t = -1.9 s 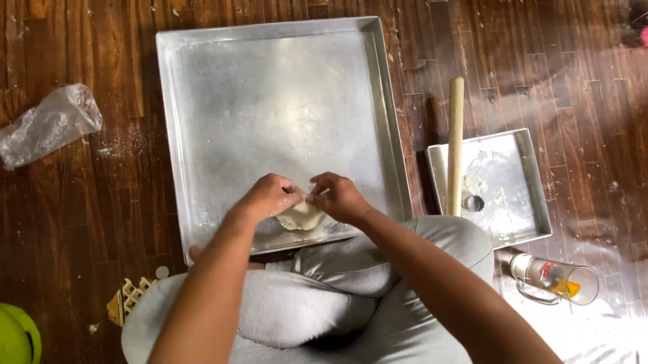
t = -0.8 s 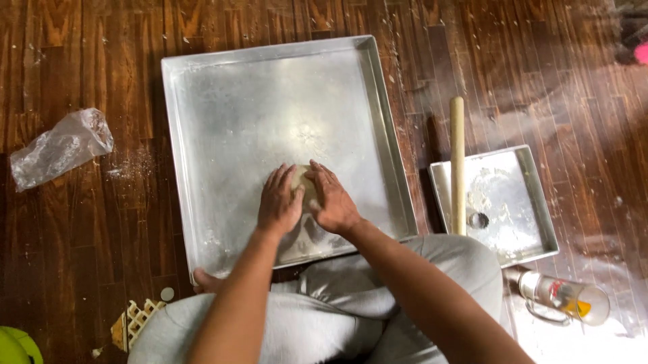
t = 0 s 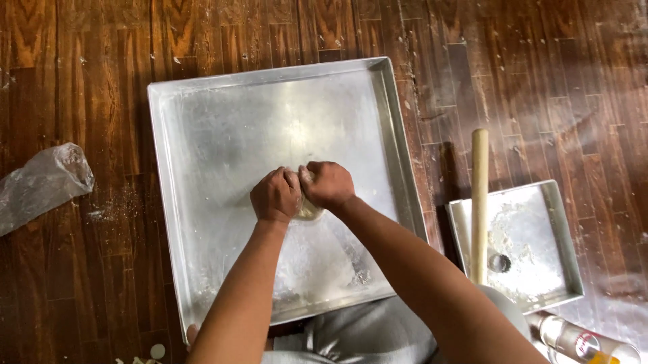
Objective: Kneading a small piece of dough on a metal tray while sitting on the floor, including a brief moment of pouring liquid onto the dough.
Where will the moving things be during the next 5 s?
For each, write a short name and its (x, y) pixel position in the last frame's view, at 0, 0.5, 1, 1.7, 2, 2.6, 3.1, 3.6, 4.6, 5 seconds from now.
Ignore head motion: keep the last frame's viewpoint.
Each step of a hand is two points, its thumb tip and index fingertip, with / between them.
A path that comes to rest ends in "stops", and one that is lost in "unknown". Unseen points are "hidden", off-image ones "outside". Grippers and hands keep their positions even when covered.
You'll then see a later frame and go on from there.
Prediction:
pale lump of dough: (306, 202) (315, 236) (313, 236) (317, 243) (315, 250) (314, 250) (312, 247) (337, 271) (316, 257) (309, 247)
large square metal tray: (286, 192) (286, 192) (286, 192) (286, 192) (286, 192) (286, 192) (286, 192) (286, 192) (286, 192) (287, 171)
left hand: (288, 171)/(289, 186) (307, 218)/(305, 220) (310, 203)/(302, 222) (300, 218)/(293, 236) (315, 232)/(306, 231) (312, 216)/(304, 221) (302, 215)/(296, 232) (326, 252)/(320, 242) (266, 212)/(269, 203) (184, 217)/(175, 214)
right hand: (302, 172)/(310, 179) (319, 219)/(318, 225) (306, 201)/(316, 213) (322, 217)/(334, 229) (322, 219)/(317, 227) (307, 212)/(320, 225) (317, 226)/(331, 237) (326, 236)/(329, 237) (307, 287)/(305, 227) (309, 268)/(303, 221)

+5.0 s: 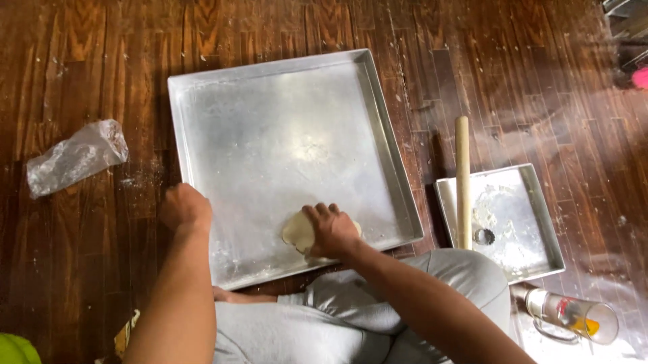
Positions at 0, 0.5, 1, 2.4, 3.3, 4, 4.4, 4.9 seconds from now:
pale lump of dough: (311, 233) (292, 196) (320, 252) (317, 215) (316, 211) (322, 231) (317, 215) (312, 216)
left hand: (200, 206)/(193, 203) (209, 203)/(202, 201) (208, 202)/(198, 200) (308, 186)/(310, 195) (306, 189)/(312, 192) (310, 195)/(316, 215) (314, 165)/(313, 172) (302, 190)/(308, 207)
right hand: (311, 252)/(306, 208) (300, 219)/(293, 176) (311, 273)/(303, 254) (314, 198)/(317, 194) (336, 200)/(332, 179) (331, 195)/(326, 217) (328, 173)/(336, 182) (313, 199)/(333, 206)

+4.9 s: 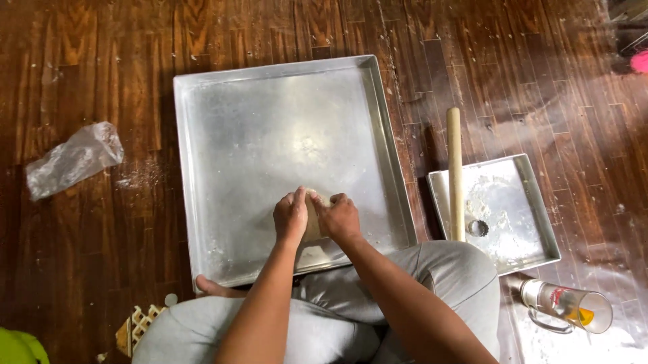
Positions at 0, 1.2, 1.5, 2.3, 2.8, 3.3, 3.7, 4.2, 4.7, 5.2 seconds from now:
pale lump of dough: (312, 214) (312, 207) (314, 207) (317, 232) (317, 232) (321, 224) (314, 223) (314, 221) (317, 212) (318, 233)
left hand: (301, 188)/(307, 205) (296, 173)/(300, 191) (293, 168)/(297, 188) (311, 212)/(312, 227) (312, 196)/(305, 212) (304, 196)/(302, 215) (310, 209)/(301, 201) (304, 193)/(302, 204) (307, 189)/(300, 196) (312, 207)/(308, 217)
right hand: (312, 197)/(332, 204) (319, 152)/(315, 184) (315, 152)/(304, 173) (317, 200)/(310, 205) (309, 192)/(319, 207) (303, 191)/(319, 203) (319, 210)/(321, 198) (311, 194)/(314, 199) (315, 181)/(318, 189) (317, 202)/(324, 223)

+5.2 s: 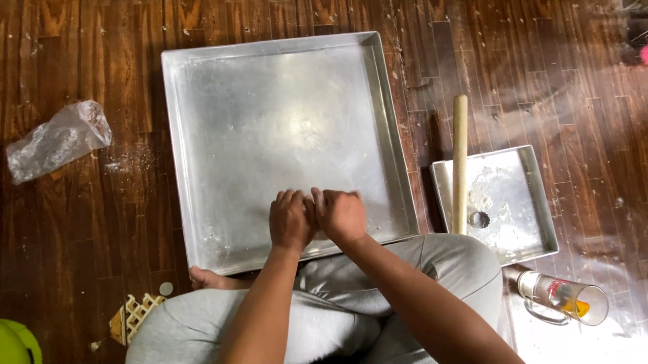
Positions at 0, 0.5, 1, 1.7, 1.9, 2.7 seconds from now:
pale lump of dough: (316, 224) (312, 223) (312, 208) (310, 235) (307, 216) (289, 201)
left hand: (310, 198)/(305, 207) (303, 188)/(300, 209) (300, 169)/(297, 191) (298, 188)/(307, 217) (283, 170)/(302, 191) (253, 161)/(282, 173)
right hand: (316, 193)/(323, 214) (307, 189)/(317, 202) (309, 164)/(311, 178) (315, 254)/(321, 214) (310, 236)/(317, 206) (275, 166)/(289, 177)

